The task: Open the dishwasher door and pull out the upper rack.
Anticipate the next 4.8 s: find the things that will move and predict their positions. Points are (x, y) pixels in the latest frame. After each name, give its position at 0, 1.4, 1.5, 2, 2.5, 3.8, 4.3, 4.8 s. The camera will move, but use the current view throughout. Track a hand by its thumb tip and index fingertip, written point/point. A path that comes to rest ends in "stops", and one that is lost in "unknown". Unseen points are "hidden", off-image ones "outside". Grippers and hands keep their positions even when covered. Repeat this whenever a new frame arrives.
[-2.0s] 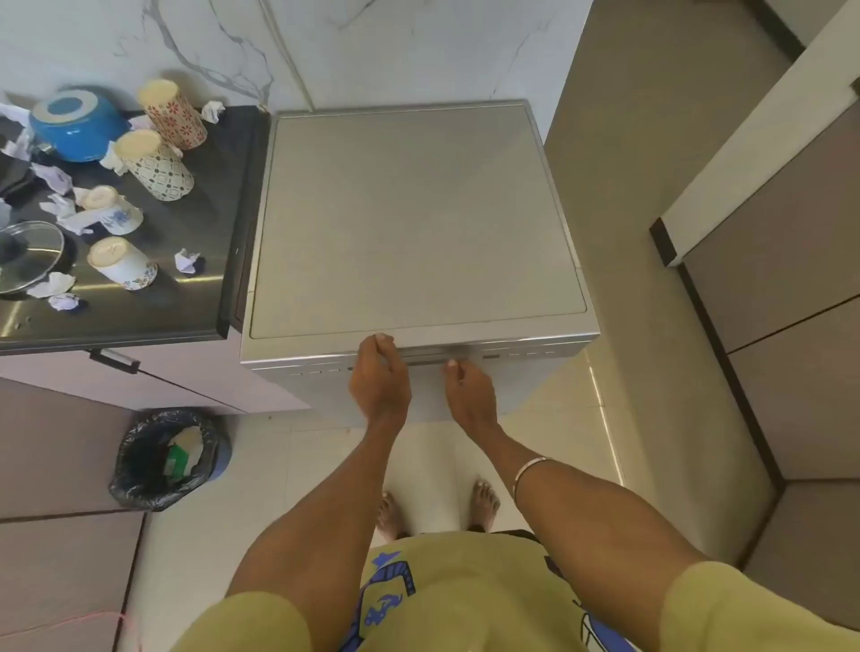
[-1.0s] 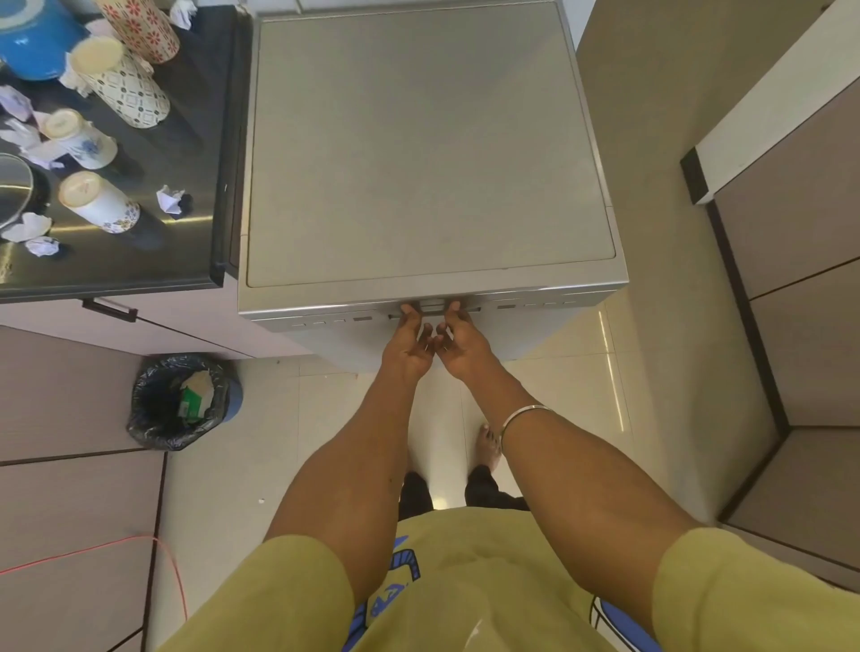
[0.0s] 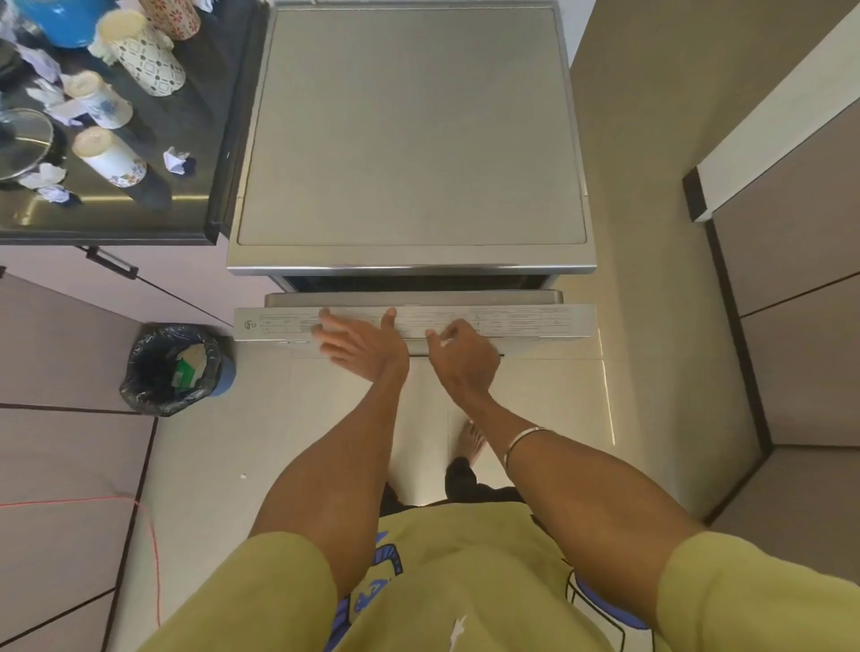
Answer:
stainless steel dishwasher door: (417, 317) (419, 424) (418, 430) (425, 428) (423, 425) (422, 413) (429, 415) (429, 415)
left hand: (394, 307)/(330, 316) (387, 520)/(382, 484) (386, 528)/(382, 492) (392, 553)/(389, 519) (398, 560)/(395, 538) (396, 541)/(401, 510) (392, 456)/(399, 425) (385, 382)/(388, 349)
right hand: (430, 327)/(445, 342) (451, 519)/(455, 485) (450, 528)/(453, 495) (454, 555)/(453, 520) (447, 567)/(449, 534) (449, 536)/(459, 507) (446, 445)/(458, 422) (440, 371)/(450, 345)

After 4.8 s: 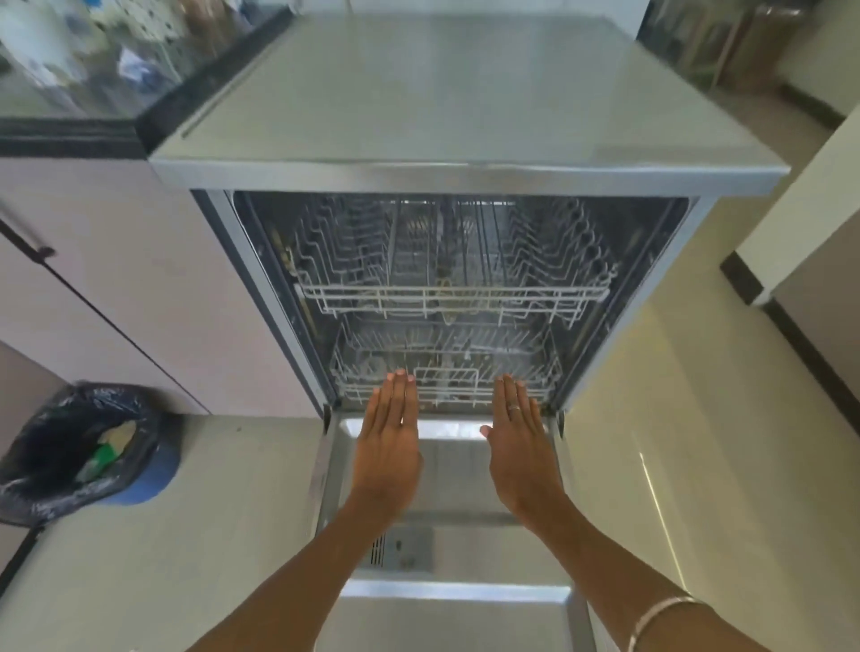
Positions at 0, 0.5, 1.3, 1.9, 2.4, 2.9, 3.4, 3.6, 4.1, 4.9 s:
grey wire upper dishwasher rack: (450, 253) (451, 248) (450, 277) (448, 328) (448, 372) (452, 428) (452, 454) (454, 453) (455, 443) (451, 419)
left hand: (396, 445)/(405, 383) (430, 332)/(419, 276) (421, 361)/(411, 346) (430, 436)/(405, 460) (415, 538)/(400, 595) outside outside outside outside outside
right hand: (489, 428)/(506, 380) (486, 334)/(498, 273) (500, 365)/(495, 341) (487, 427)/(496, 441) (489, 548)/(495, 558) outside outside outside outside outside

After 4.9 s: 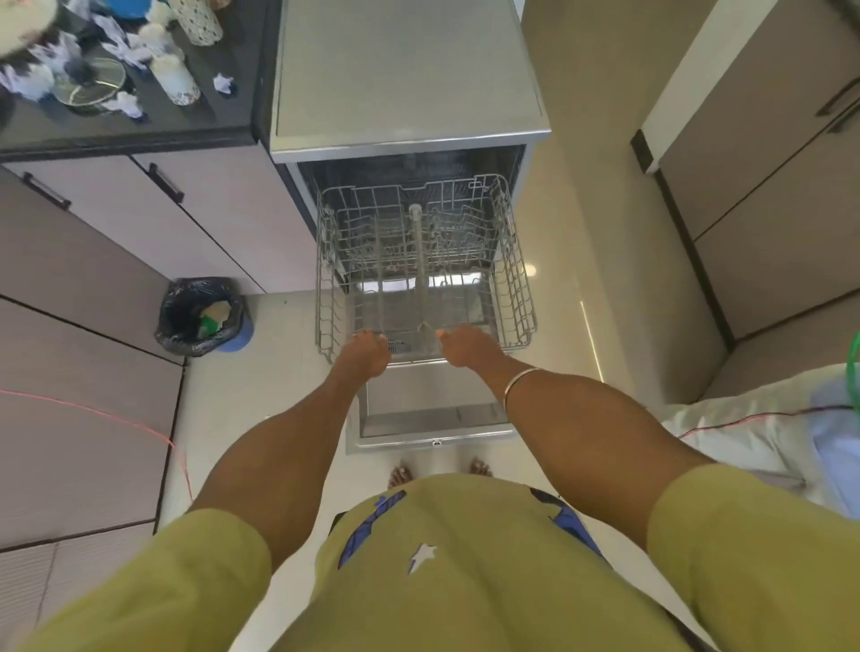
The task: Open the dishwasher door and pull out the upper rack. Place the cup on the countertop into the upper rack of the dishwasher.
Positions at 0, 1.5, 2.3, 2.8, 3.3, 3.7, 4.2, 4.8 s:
small white cup with floral rim: (176, 79) (176, 79) (176, 79) (176, 79) (178, 79) (186, 82) (184, 79) (188, 63)
left hand: (373, 339)/(369, 344) (91, 307)/(95, 312) (110, 120)/(123, 147) (113, 49)/(121, 67) (126, 38)/(135, 42) (164, 40)/(150, 25) (165, 41)/(152, 27) (155, 32)/(142, 24)
right hand: (453, 336)/(450, 332) (196, 272)/(201, 260) (171, 96)/(179, 111) (148, 59)/(166, 40) (140, 57)/(163, 41) (150, 79)/(172, 52) (149, 75)/(170, 53) (154, 58)/(176, 40)

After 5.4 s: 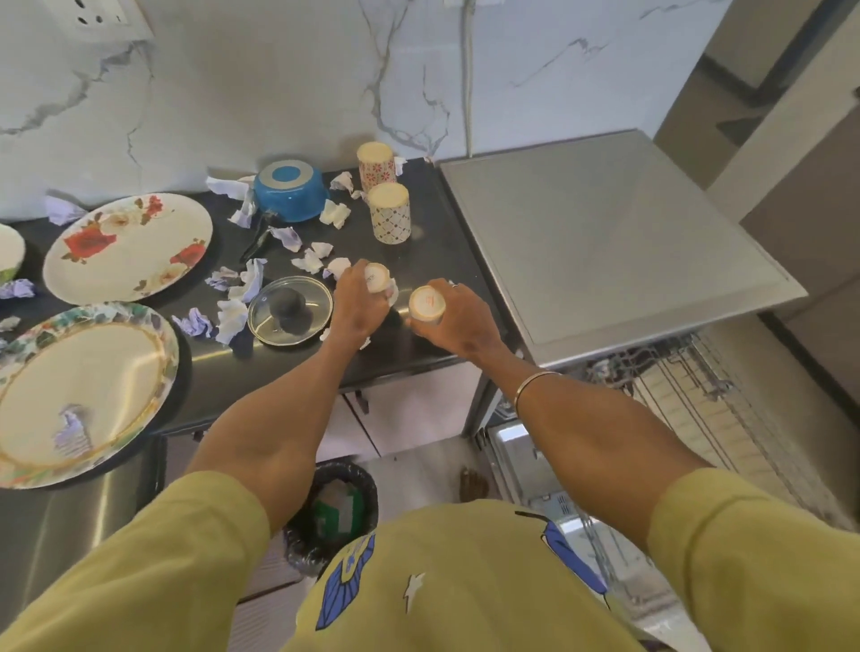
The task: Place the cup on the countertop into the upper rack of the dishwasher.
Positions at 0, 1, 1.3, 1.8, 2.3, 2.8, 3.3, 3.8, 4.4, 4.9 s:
small white cup with floral rim: (427, 305) (531, 484) (608, 567) outside (741, 613) (737, 521) (717, 457) (672, 408) (559, 383) (542, 383)
small white cup with blue print: (379, 281) (481, 433) (535, 493) (601, 575) (621, 540) (631, 500) (633, 480) (618, 459) (561, 424) (544, 418)
left hand: (391, 291)/(376, 275) (488, 456)/(477, 429) (543, 522)/(536, 493) (618, 613)/(604, 572) (639, 568)/(625, 530) (659, 520)/(633, 491) (667, 486)/(635, 474) (648, 461)/(619, 453) (577, 443)/(555, 423) (564, 432)/(545, 405)
right hand: (405, 322)/(426, 288) (504, 505)/(542, 470) (586, 596)/(619, 557) outside (724, 640)/(749, 595) (726, 543)/(743, 504) (719, 480)/(711, 442) (669, 430)/(668, 393) (559, 399)/(556, 370) (544, 401)/(538, 373)

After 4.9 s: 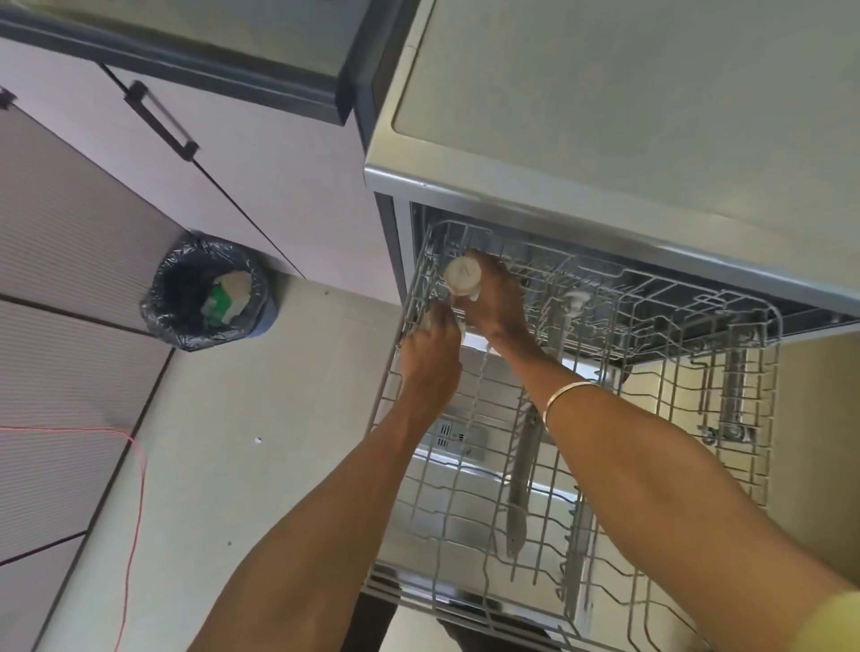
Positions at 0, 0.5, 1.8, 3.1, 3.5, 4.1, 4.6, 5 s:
small white cup with blue print: (433, 323) (453, 329) (441, 331) stops
left hand: (439, 353)/(439, 304) (430, 361)/(438, 304) (367, 513)/(313, 418) outside outside outside outside outside
right hand: (447, 301)/(467, 260) (464, 314)/(476, 245) (486, 485)/(496, 430) (65, 34)/(89, 29) outside outside outside outside

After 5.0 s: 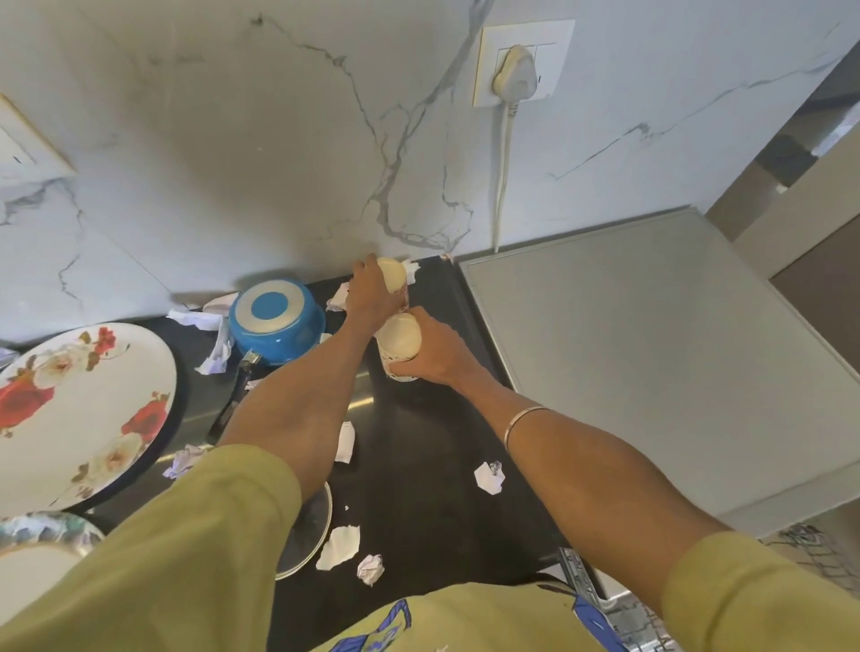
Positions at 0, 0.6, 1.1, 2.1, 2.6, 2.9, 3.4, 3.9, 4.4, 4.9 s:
white mug with black lattice pattern: (399, 344) (421, 337) (443, 385) outside outside outside outside outside outside outside
mug with red floral pattern: (391, 284) (369, 295) (359, 346) outside outside outside outside outside outside outside
left hand: (407, 300)/(375, 264) (392, 310)/(349, 271) (387, 369)/(336, 325) outside outside outside outside outside outside outside
right hand: (384, 369)/(403, 315) (402, 362)/(424, 311) (427, 423)/(454, 357) outside outside outside outside outside outside outside

